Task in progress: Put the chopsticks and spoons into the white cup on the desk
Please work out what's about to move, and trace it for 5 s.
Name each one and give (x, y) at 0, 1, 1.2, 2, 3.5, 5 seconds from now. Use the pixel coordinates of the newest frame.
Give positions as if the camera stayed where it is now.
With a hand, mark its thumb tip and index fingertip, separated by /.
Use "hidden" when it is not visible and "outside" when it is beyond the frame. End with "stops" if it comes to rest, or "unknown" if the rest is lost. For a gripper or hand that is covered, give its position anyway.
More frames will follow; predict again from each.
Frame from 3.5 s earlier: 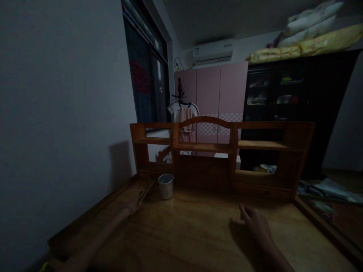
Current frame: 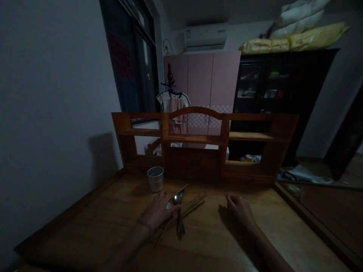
white cup: (156, 179) (204, 176) (218, 190) hidden (218, 192) (218, 192)
white ceramic spoon: (168, 206) (162, 215) stops
wooden chopsticks: (170, 200) (169, 202) (168, 202) (168, 202) (187, 192) (184, 183)
left hand: (178, 203)/(175, 195) (211, 179)/(201, 167) (228, 195)/(216, 180) unknown
right hand: (227, 195)/(229, 208) (236, 190)/(236, 202) (239, 189)/(238, 201) (236, 189)/(236, 202) stops

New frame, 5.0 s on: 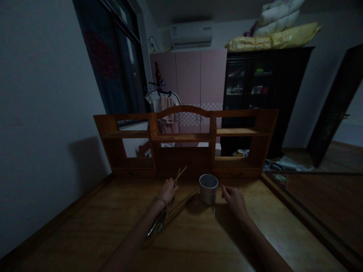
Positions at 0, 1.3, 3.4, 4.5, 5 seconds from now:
wooden chopsticks: (174, 183) (185, 222) (205, 216) (210, 215) (212, 221)
left hand: (176, 186)/(176, 186) (194, 227)/(198, 226) (189, 242)/(193, 227) (179, 213)/(181, 206) (182, 207)/(183, 205)
right hand: (223, 186)/(224, 197) (190, 204)/(193, 211) (207, 217)/(207, 218) (215, 213)/(216, 215) (217, 217)/(217, 221)

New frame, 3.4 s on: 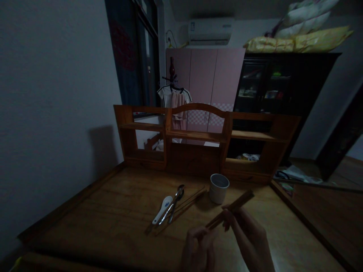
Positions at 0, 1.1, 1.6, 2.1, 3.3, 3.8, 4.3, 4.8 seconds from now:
wooden chopsticks: (228, 212) (235, 211) (235, 217) (234, 217) (218, 214) (217, 213) (170, 199) (171, 202)
left hand: (205, 235)/(209, 221) (191, 207)/(193, 201) (192, 202)/(194, 201) (202, 189)/(201, 189) (221, 228)/(221, 221) (221, 225)/(222, 219) (178, 202)/(177, 199) (179, 210)/(178, 206)
right hand: (228, 214)/(225, 215) (236, 211)/(235, 214) (237, 215)/(235, 219) (236, 213)/(236, 217) (219, 211)/(221, 218) (218, 209)/(219, 219) (197, 198)/(200, 194) unknown

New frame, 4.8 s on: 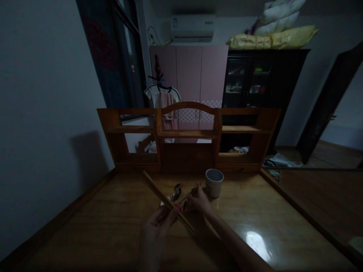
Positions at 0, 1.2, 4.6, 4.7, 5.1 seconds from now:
wooden chopsticks: (169, 202) (207, 205) (212, 166) stops
left hand: (178, 209)/(177, 205) (214, 219)/(216, 218) unknown

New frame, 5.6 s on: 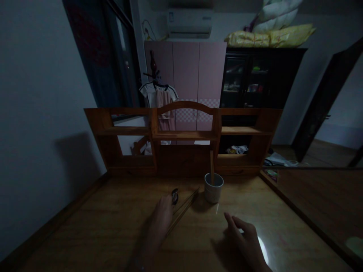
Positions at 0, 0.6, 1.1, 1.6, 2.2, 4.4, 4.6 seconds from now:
wooden chopsticks: (183, 210) (187, 203) (187, 186) (202, 214) (205, 223) (216, 224) (215, 224)
left hand: (171, 204)/(175, 203) (183, 208)/(185, 207) (183, 194)/(183, 195) (203, 217)/(201, 212) (207, 228)/(206, 220) (176, 205)/(181, 204) (179, 198)/(182, 194)
right hand: (229, 218)/(232, 235) (230, 217)/(232, 235) (229, 218)/(233, 236) (217, 209)/(213, 194) (207, 210)/(209, 213) (219, 210)/(215, 204) (220, 209)/(215, 203)

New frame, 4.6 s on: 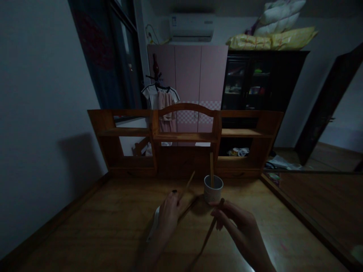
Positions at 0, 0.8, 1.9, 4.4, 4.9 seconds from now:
wooden chopsticks: (212, 226) (206, 228) (203, 223) (219, 171) (219, 171)
left hand: (178, 200)/(181, 196) (202, 236)/(203, 235) (204, 244)/(205, 238) unknown
right hand: (217, 212)/(212, 205) (212, 213)/(209, 217) (201, 219)/(204, 224) (218, 169)/(220, 172) (218, 170)/(222, 174)

